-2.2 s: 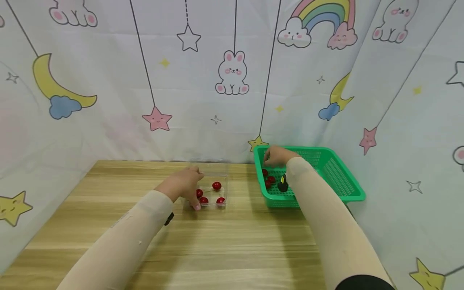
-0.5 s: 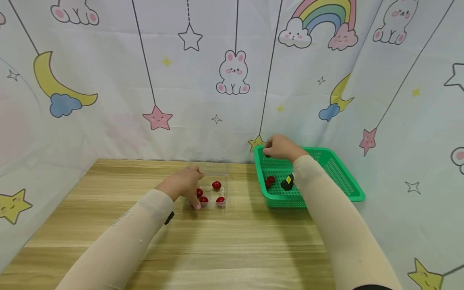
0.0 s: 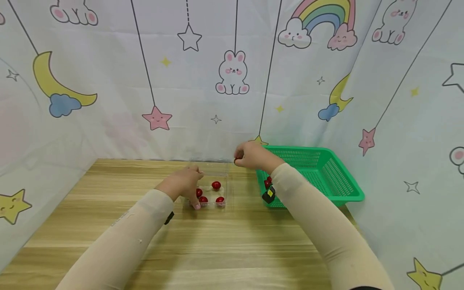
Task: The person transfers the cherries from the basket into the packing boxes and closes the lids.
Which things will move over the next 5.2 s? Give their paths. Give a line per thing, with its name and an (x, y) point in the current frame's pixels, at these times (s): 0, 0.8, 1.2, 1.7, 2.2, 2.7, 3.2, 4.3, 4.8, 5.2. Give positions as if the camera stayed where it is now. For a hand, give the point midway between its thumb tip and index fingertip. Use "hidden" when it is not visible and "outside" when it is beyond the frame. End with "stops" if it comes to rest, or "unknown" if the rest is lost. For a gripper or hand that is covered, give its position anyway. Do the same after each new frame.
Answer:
red cherry: (239, 158) (210, 191) (207, 196) (210, 200) stops
red cherry: (270, 180) (270, 180) (270, 180) (270, 180) (270, 180) (270, 180) (270, 180) (272, 174) (274, 161) (258, 152)
right hand: (231, 162) (205, 192) (203, 196) (222, 174) (253, 160) (261, 164) (264, 174) (264, 171) (267, 159) (251, 155)

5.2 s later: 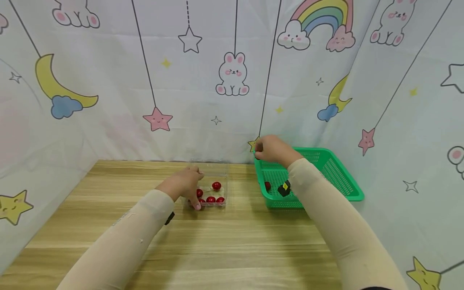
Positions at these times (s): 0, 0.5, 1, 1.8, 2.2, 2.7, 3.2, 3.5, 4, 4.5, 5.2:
red cherry: (258, 152) (224, 176) (210, 192) stops
red cherry: (268, 186) (268, 186) (268, 186) (268, 186) (268, 186) (268, 186) (268, 185) (269, 180) (260, 164) (224, 179) (215, 193)
right hand: (251, 155) (219, 177) (206, 191) (232, 173) (254, 171) (259, 183) (262, 189) (262, 184) (251, 169) (219, 182) (209, 192)

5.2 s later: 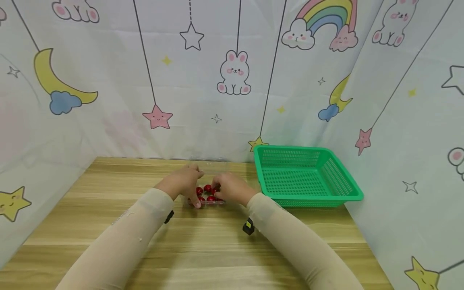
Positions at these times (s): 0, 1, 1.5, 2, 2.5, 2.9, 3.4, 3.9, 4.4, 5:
left hand: (200, 188) (191, 167) (184, 172) (184, 172) (183, 161) (181, 156) (186, 165) (183, 177) stops
right hand: (210, 191) (224, 170) (223, 172) (224, 171) (225, 169) (226, 171) (229, 172) (226, 172) (226, 176) (225, 178)

